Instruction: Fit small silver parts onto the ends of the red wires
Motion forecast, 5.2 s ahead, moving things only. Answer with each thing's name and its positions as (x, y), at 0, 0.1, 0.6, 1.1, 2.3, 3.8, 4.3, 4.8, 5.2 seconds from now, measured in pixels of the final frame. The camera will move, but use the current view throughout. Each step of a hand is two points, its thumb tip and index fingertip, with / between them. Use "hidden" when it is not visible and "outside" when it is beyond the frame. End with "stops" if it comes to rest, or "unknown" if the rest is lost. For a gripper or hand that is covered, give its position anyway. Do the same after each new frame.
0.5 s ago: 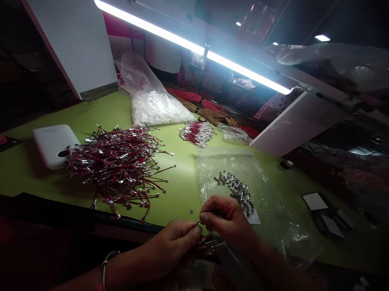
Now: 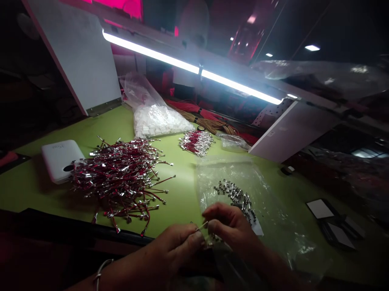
bunch of red wires with silver ends: (205, 236) (205, 225) (198, 139) (200, 136) hidden hidden hidden hidden hidden
bunch of red wires with silver ends: hidden hidden hidden hidden hidden (127, 130) (111, 118) (109, 122) (131, 147)
left hand: (204, 233)/(201, 256) (202, 225)/(197, 243) (199, 144)/(198, 143) (198, 144)/(200, 140) (137, 163)/(138, 164) (131, 121)/(130, 130) (119, 107)/(119, 113) (110, 105)/(111, 109) (133, 132)/(133, 137)
right hand: (207, 222)/(206, 220) (211, 213)/(209, 209) (212, 210)/(210, 213) (210, 211)/(208, 213) (210, 213)/(208, 214) unknown

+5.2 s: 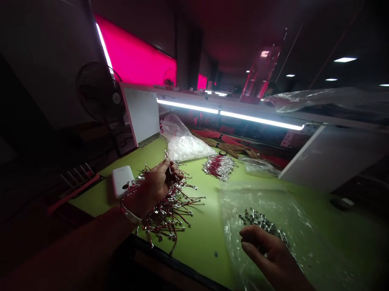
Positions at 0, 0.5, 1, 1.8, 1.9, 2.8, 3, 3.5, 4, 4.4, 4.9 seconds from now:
bunch of red wires with silver ends: (170, 171) (200, 212) (215, 238) (226, 281) (227, 283) outside outside outside outside outside (213, 259)
left hand: (171, 160)/(172, 164) (203, 187)/(201, 195) (224, 213)/(217, 221) unknown
right hand: (244, 242)/(241, 240) (223, 251)/(224, 259) (229, 251)/(240, 271) (243, 270)/(241, 257) (245, 268)/(241, 253) (229, 273)/(224, 265) (230, 273)/(228, 276) (234, 283)/(224, 252) outside/(213, 265) (233, 282)/(221, 253) (238, 282)/(229, 249)

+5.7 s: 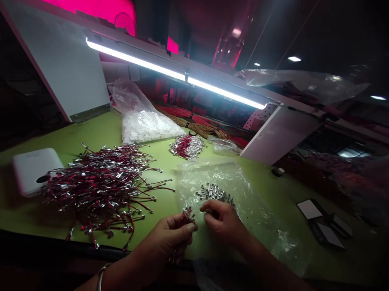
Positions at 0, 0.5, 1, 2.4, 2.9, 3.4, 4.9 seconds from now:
bunch of red wires with silver ends: (184, 223) (185, 227) hidden (184, 233) (185, 243) (183, 233) (188, 255)
small silver-capped glass fuse: (204, 211) (197, 225) (195, 237) hidden hidden hidden hidden
small silver-capped glass fuse: hidden hidden hidden (196, 229) (195, 242) hidden hidden
small silver-capped glass fuse: hidden hidden hidden hidden hidden (218, 221) (196, 253)
left hand: (199, 225)/(195, 228) (199, 230)/(201, 236) unknown
right hand: (206, 214)/(202, 213) (198, 217)/(201, 225) (196, 234)/(201, 245) (198, 222)/(201, 227) (197, 238)/(201, 246) (219, 222)/(217, 221) (202, 245)/(205, 254)

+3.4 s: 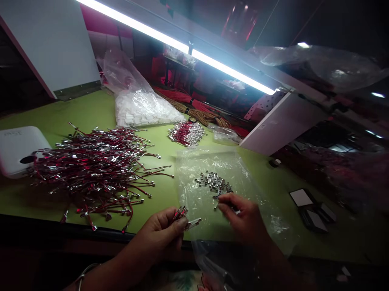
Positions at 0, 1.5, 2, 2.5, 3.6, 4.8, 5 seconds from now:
bunch of red wires with silver ends: (182, 218) (187, 238) (189, 246) hidden (186, 226) (189, 232) (188, 235)
small silver-capped glass fuse: (216, 207) (195, 236) (195, 240) (200, 244) hidden hidden hidden
small silver-capped glass fuse: hidden hidden hidden hidden (220, 206) (196, 220) (192, 224)
left hand: (191, 218)/(187, 228) (194, 238)/(191, 257) (198, 250)/(198, 266) unknown
right hand: (217, 208)/(215, 207) (201, 229)/(204, 237) (198, 239)/(203, 249) (205, 234)/(207, 245) (227, 209)/(223, 211) (196, 215)/(199, 218) (194, 218)/(198, 223)

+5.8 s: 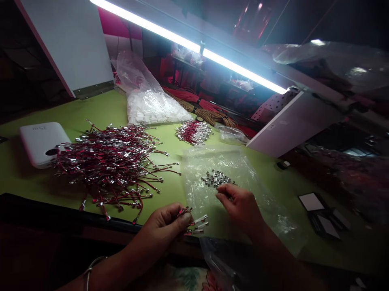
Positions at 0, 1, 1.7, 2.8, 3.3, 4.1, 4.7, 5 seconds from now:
bunch of red wires with silver ends: (190, 221) (196, 230) (196, 246) hidden (194, 239) (193, 228) (198, 236) (196, 239)
small silver-capped glass fuse: (218, 192) (199, 217) (199, 233) hidden hidden hidden hidden hidden
small silver-capped glass fuse: hidden hidden hidden (223, 195) (197, 224) hidden hidden hidden
small silver-capped glass fuse: hidden hidden hidden hidden hidden (223, 189) (200, 217) (194, 223)
left hand: (196, 215)/(189, 227) (203, 223)/(196, 234) (202, 235)/(191, 254) unknown
right hand: (217, 197)/(215, 199) (202, 208)/(204, 213) (202, 226)/(208, 233) (224, 192)/(223, 194) (201, 221)/(205, 225) (230, 192)/(226, 195) (202, 211)/(205, 211) (195, 220)/(200, 222)

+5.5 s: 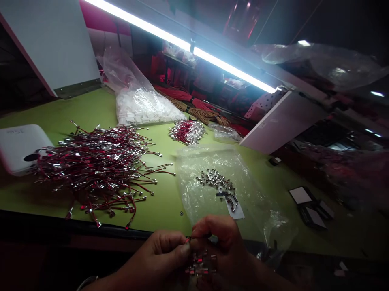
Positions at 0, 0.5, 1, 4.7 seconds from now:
bunch of red wires with silver ends: (197, 259) (191, 230) (197, 237) hidden
small silver-capped glass fuse: hidden (218, 194) (197, 215) hidden
left hand: (194, 246)/(190, 265) (194, 222)/(186, 239) (198, 228)/(195, 246) unknown
right hand: (192, 241)/(196, 247) (228, 200)/(220, 202) (199, 211)/(202, 210) (202, 206)/(203, 198)

